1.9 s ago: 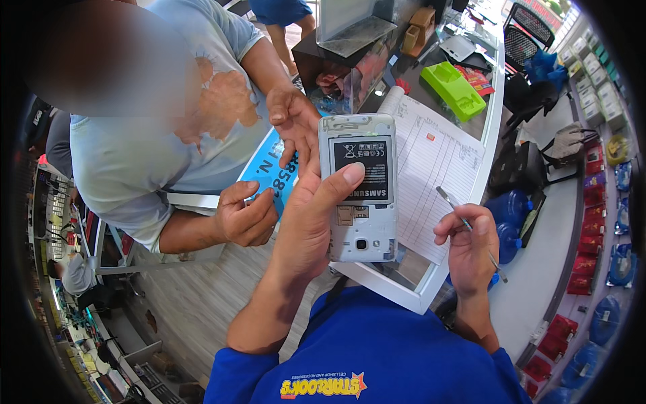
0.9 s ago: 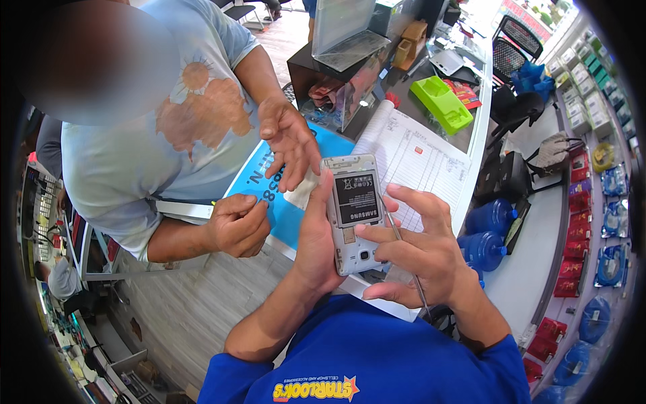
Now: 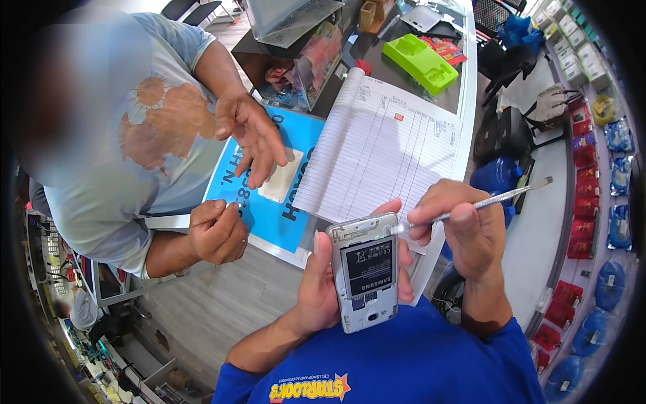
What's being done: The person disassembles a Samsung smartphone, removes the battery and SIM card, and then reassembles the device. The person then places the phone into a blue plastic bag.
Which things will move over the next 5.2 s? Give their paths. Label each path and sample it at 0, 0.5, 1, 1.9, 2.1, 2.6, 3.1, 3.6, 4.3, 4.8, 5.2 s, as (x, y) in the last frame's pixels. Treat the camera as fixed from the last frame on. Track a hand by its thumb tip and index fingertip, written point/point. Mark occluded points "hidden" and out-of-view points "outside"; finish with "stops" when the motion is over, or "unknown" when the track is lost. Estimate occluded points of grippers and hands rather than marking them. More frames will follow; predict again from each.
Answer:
white Samsung smartphone: (365, 275) (368, 290) (376, 294) (373, 296) (372, 296) (371, 297) (367, 297) (356, 283) (363, 293) (350, 285) (339, 273)
black Samsung battery: (368, 266) (372, 286) (381, 293) (377, 298) (378, 297) (376, 294) (373, 291) (359, 278) (371, 288) (382, 270) (390, 256)
thin metal pry tool: (474, 206) (470, 230) (530, 191) (441, 250) (441, 235) (442, 199) (440, 165) hidden hidden hidden (395, 224)
left hand: (305, 226)/(394, 213) (320, 243)/(397, 223) (322, 257)/(407, 230) (322, 266)/(406, 239) (326, 264)/(405, 238) (335, 251)/(402, 242) (345, 240)/(404, 257) (320, 224)/(384, 231) (332, 229)/(388, 233) (318, 221)/(371, 217) (286, 219)/(340, 208)
right hand: (453, 211)/(414, 212) (432, 246)/(406, 253) (526, 174)/(492, 143) (422, 280)/(420, 252) (425, 263)/(425, 252) (415, 260)/(425, 250) (391, 258)/(400, 245) (374, 253)/(378, 229) (397, 260)/(389, 249) (393, 284)/(398, 279) (354, 243)/(368, 219)

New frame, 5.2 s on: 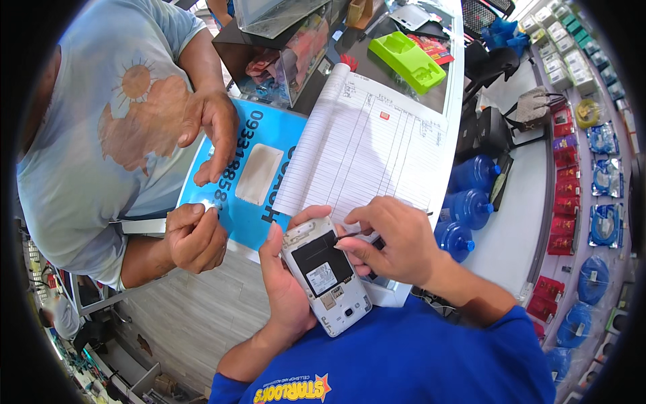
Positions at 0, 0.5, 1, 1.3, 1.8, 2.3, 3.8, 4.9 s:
white Samsung smartphone: (326, 277) (312, 270) (308, 211) (325, 171) (292, 185) (307, 184) (335, 171) (316, 242)
thin metal pry tool: (382, 225) (399, 168) (388, 170) stops
red and white SIM card: (385, 115) (385, 115) (385, 115) (385, 115) (383, 124) (381, 133) (393, 193) (424, 188)
left hand: (269, 222)/(324, 209) (251, 208)/(322, 189) (224, 183)/(273, 135) (295, 134)/(302, 116) (269, 149)/(270, 128) (263, 159)/(280, 135) (305, 223)/(312, 204) (268, 203)/(299, 216)
right hand: (340, 246)/(354, 221) (381, 173)/(374, 159) (359, 216)/(342, 220) (431, 113)/(420, 120) (386, 126)/(385, 121) (386, 137)/(381, 133) (407, 189)/(392, 179) (435, 196)/(422, 178)

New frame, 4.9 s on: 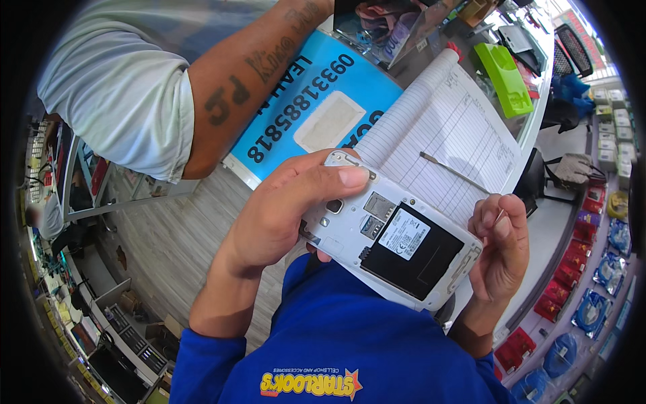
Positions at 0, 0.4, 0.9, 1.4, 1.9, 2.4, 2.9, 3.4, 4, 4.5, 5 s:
white Samsung smartphone: (391, 232) (395, 242) (405, 248) (401, 209) (379, 179) (390, 187) (408, 169) (421, 155) stops
red and white SIM card: (500, 214) (486, 220) (477, 229) (493, 196) (468, 197) (413, 184) (422, 168) (427, 162) (428, 161) (425, 162) (426, 156)
left hand: (355, 167)/(373, 192) (376, 173)/(382, 206) (395, 180)/(394, 211) (363, 153)/(369, 181) (345, 132)/(350, 158) (355, 164)/(362, 175) (373, 186)/(380, 173) (387, 198)/(382, 173) (386, 196)/(381, 172) (381, 200)/(374, 149) (386, 194)/(382, 152)
right hand: (506, 227)/(499, 202) (492, 229)/(485, 206) (482, 236)/(473, 215) (496, 206)/(490, 184) (468, 203)/(467, 185) (417, 196)/(419, 174) (428, 181)/(430, 159) (425, 179)/(434, 154) (427, 174)/(433, 151) (426, 172)/(429, 150) (427, 169)/(426, 154)

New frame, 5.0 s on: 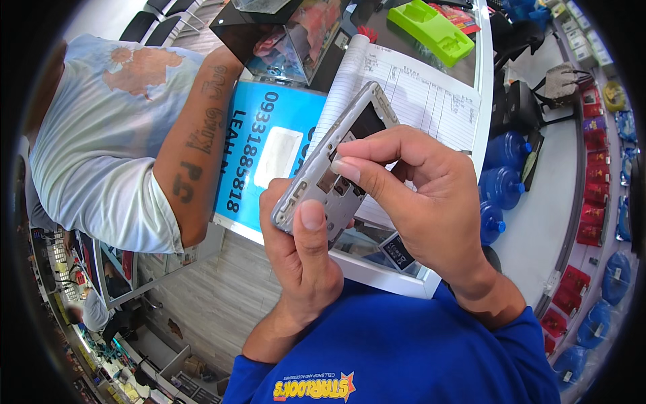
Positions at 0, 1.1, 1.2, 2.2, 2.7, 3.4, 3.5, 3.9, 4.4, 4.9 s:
white Samsung smartphone: (336, 165) (342, 173) (343, 172) (273, 156) (291, 166) (301, 169) (304, 168) (309, 171) (305, 170) (314, 172)
black Samsung battery: (400, 251) (400, 251) (400, 251) (406, 246) (407, 251) (404, 251) (402, 251) (406, 252) (449, 189) (447, 177)
left hand: (305, 211)/(306, 172) (308, 207)/(320, 189) (306, 205)/(319, 188) (207, 189)/(242, 170) (227, 191)/(257, 170) (240, 193)/(271, 171) (244, 192)/(272, 169) (248, 191)/(276, 169) (247, 194)/(269, 177) (255, 192)/(279, 177)
right hand: (352, 169)/(348, 154) (353, 178)/(356, 171) (355, 177)/(357, 170) (411, 262)/(409, 211) (419, 267)/(409, 221) (413, 267)/(392, 223) (412, 271)/(391, 224) (408, 267)/(395, 229) (448, 205)/(456, 175) (457, 183)/(440, 132)

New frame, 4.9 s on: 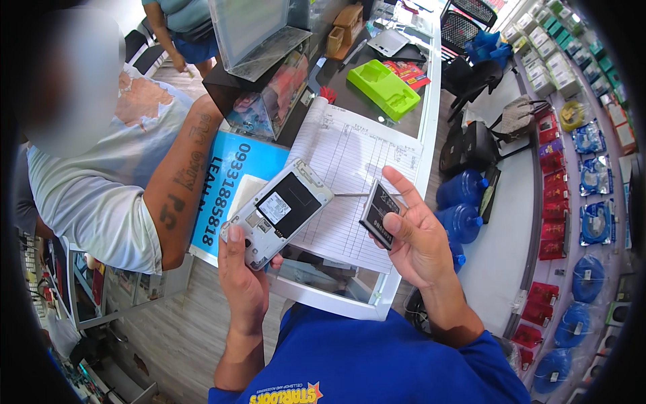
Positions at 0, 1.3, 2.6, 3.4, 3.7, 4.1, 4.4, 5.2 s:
white Samsung smartphone: (278, 213) (302, 204) (322, 202) (316, 214) (312, 215) (313, 214) (313, 214) (318, 213)
black Samsung battery: (384, 213) (314, 196) (325, 197) (314, 219) (312, 218) (313, 218) stops
small pale green shim: hidden hidden hidden hidden (380, 293) (375, 294) (373, 293) (380, 233)
left hand: (229, 226)/(249, 216) (273, 223)/(276, 201) (338, 232)/(292, 183) (332, 234)/(306, 186) (327, 234)/(303, 184) (331, 234)/(304, 185) (331, 233)/(307, 183) (335, 233)/(310, 183)
right hand: (393, 218)/(382, 178) (331, 196)/(331, 171) (339, 201)/(339, 176) (369, 221)/(367, 198) (389, 298)/(383, 286) (386, 302)/(383, 289) (384, 302)/(379, 290) (383, 238)/(381, 232)

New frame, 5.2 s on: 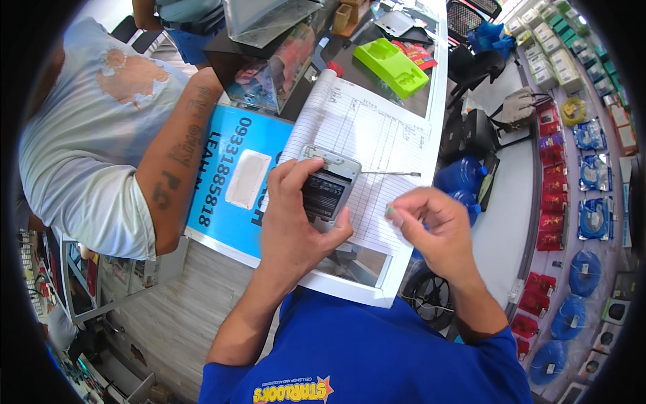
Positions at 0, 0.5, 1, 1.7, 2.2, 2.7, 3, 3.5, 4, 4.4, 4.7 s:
white Samsung smartphone: (325, 190) (329, 187) (332, 187) (327, 187) (329, 190) (329, 189) (330, 187) (324, 207) stops
small pale green shim: (390, 212) (338, 169) (343, 170) (335, 180) hidden hidden hidden hidden hidden hidden hidden
left hand: (342, 213)/(317, 158) (348, 211)/(325, 154) (346, 213)/(325, 154) (347, 213)/(321, 157) (347, 215)/(327, 163) (347, 216)/(321, 164) (348, 214)/(318, 159) (306, 181)/(323, 171) (318, 181)/(321, 178) (315, 175)/(323, 170) (310, 168)/(320, 166)
right hand: (393, 217)/(391, 211) (358, 167)/(363, 161) (358, 172)/(362, 163) (349, 180)/(358, 172) (349, 181)/(357, 174) (343, 183)/(342, 158) (343, 182)/(342, 168) (348, 179)/(335, 172) (345, 173)/(336, 176) (352, 170)/(338, 169) (347, 169)/(332, 168)

